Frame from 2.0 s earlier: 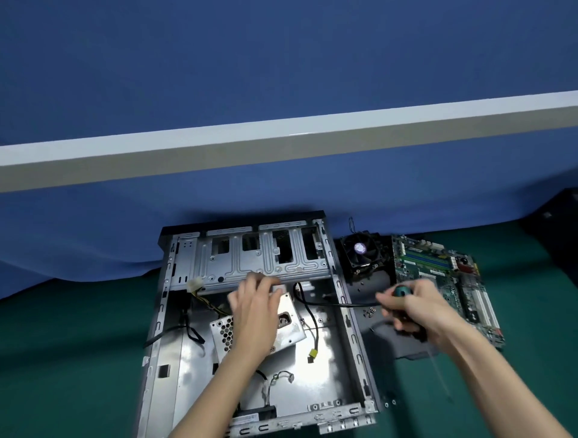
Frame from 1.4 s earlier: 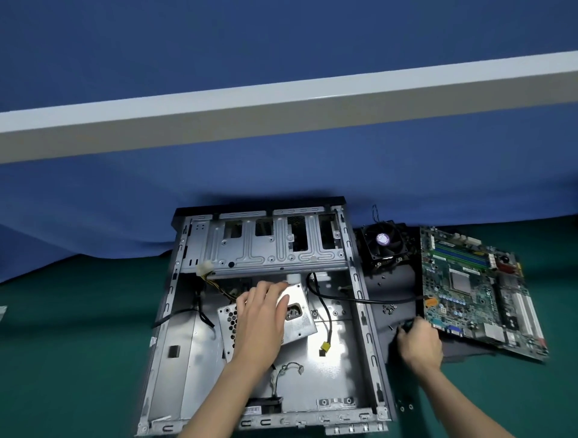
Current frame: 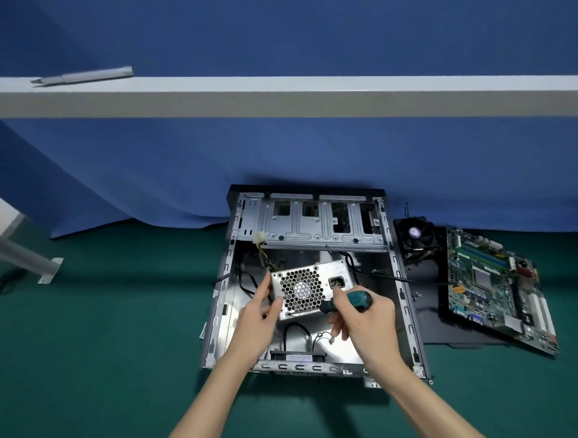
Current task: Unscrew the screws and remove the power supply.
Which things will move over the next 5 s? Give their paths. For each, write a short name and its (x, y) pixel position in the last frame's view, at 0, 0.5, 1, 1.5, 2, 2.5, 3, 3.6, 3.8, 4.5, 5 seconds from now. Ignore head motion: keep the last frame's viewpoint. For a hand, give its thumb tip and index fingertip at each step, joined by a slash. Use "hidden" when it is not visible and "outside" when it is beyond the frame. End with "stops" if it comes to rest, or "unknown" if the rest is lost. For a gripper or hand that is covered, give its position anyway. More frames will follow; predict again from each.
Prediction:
green-handled screwdriver: (345, 303) (313, 293) (296, 285) (294, 286) (293, 285) (293, 289) (293, 283) (301, 283) (298, 281) (310, 279) (312, 270)
left hand: (282, 295)/(268, 268) (274, 311)/(284, 268) (292, 308)/(307, 294) (297, 302)/(298, 289) (294, 303)/(302, 293) (289, 306)/(300, 292) (296, 303)/(304, 290) (295, 305)/(308, 288) (289, 300)/(300, 284) (294, 311)/(292, 314) (296, 312)/(290, 315)
right hand: (333, 289)/(335, 310) (290, 300)/(311, 294) (278, 295)/(285, 279) (305, 289)/(281, 269) (282, 298)/(278, 270) (281, 291)/(274, 268) (301, 287)/(278, 267) (298, 288)/(283, 264) (288, 287)/(283, 262) (300, 280)/(298, 255) (301, 278)/(307, 247)

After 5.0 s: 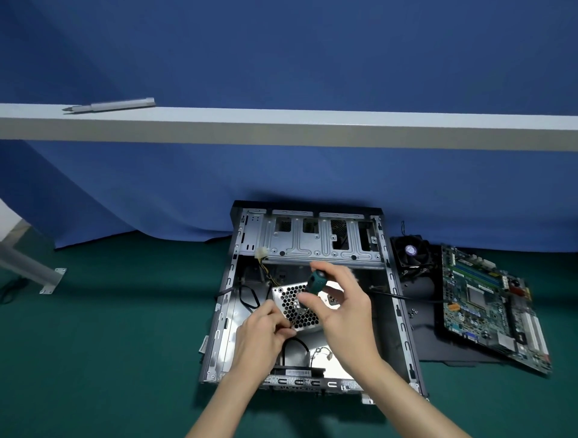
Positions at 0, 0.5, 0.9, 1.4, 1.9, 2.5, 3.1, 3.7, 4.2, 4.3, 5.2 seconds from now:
green-handled screwdriver: (313, 286) (364, 276) (376, 284) (456, 320) (429, 331) (457, 282) (382, 308) (382, 309) (369, 304) (366, 303) (353, 286)
left hand: (296, 327)/(290, 329) (297, 302)/(293, 303) (358, 285)/(360, 292) (333, 291)/(332, 288) (325, 301)/(326, 292) (317, 316)/(319, 310) (315, 314)/(318, 307) (314, 315)/(317, 307) (321, 321)/(329, 303) (340, 322)/(348, 298) (346, 309)/(346, 301)
right hand: (302, 294)/(309, 265) (346, 268)/(350, 247) (347, 291)/(359, 285) (439, 320)/(439, 320) (419, 335)/(421, 335) (476, 259)/(456, 274) (383, 293)/(388, 312) (383, 294)/(387, 312) (355, 303)/(366, 303) (351, 303)/(359, 302) (341, 289)/(339, 262)

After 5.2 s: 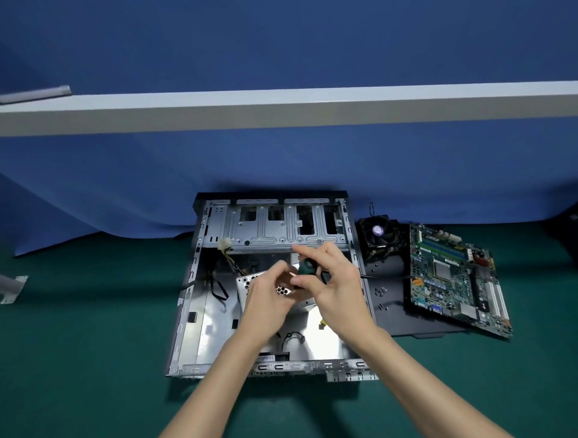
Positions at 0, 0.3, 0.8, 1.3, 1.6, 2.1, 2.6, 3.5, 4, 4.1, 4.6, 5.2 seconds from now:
green-handled screwdriver: (307, 269) (296, 272) (302, 272) (300, 268) (301, 267) (301, 260) (306, 261) (314, 259) (350, 270) (343, 280) (425, 311) (406, 322)
left hand: (304, 292)/(302, 284) (291, 293)/(289, 286) (299, 292)/(309, 282) (297, 294)/(302, 276) (299, 291)/(300, 277) (294, 288)/(302, 276) (304, 287)/(312, 275) (297, 300)/(290, 302) (301, 284)/(297, 290) (311, 269)/(311, 273) (326, 283)/(302, 248) (316, 304)/(293, 256)
right hand: (294, 272)/(290, 246) (279, 277)/(277, 250) (299, 273)/(291, 253) (285, 273)/(284, 251) (292, 266)/(286, 248) (291, 264)/(290, 245) (302, 262)/(301, 235) (316, 263)/(315, 235) (322, 260)/(328, 267) (315, 267)/(318, 284) (401, 290)/(405, 294) (390, 316)/(395, 318)

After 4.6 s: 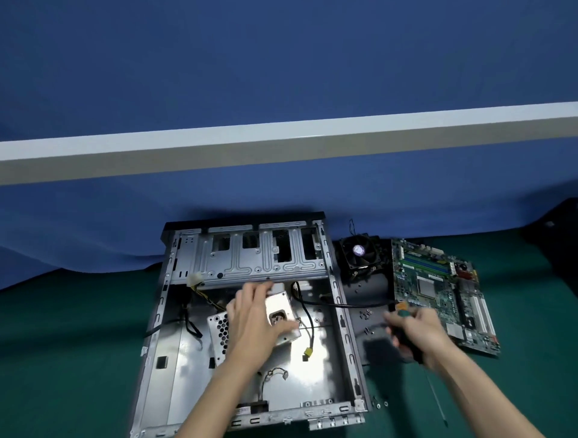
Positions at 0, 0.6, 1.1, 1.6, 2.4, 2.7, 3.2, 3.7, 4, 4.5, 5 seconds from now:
green-handled screwdriver: (409, 341) (393, 348) (381, 348) stops
grey metal power supply: (254, 329) (252, 331) (253, 331) (254, 330) (251, 333) (232, 330) (82, 316) (24, 347) (61, 352) (76, 338) (99, 343)
left hand: (304, 319)/(277, 280) (295, 339)/(269, 287) (295, 340)/(270, 287) (250, 363)/(230, 295) (186, 282)/(201, 312) (213, 282)/(208, 300) (10, 286)/(39, 272) (30, 332)/outside (68, 339)/(38, 305) (91, 326)/(62, 302) (116, 328)/(75, 311)
right hand: (384, 317)/(388, 322) (377, 341)/(381, 342) (384, 331)/(395, 344) (392, 314)/(386, 325) (250, 375)/(245, 297) (230, 392)/(252, 303) (236, 319)/(240, 293) (221, 325)/(216, 318) (172, 297)/(169, 301) (134, 302)/(133, 305) (170, 300)/(168, 284)

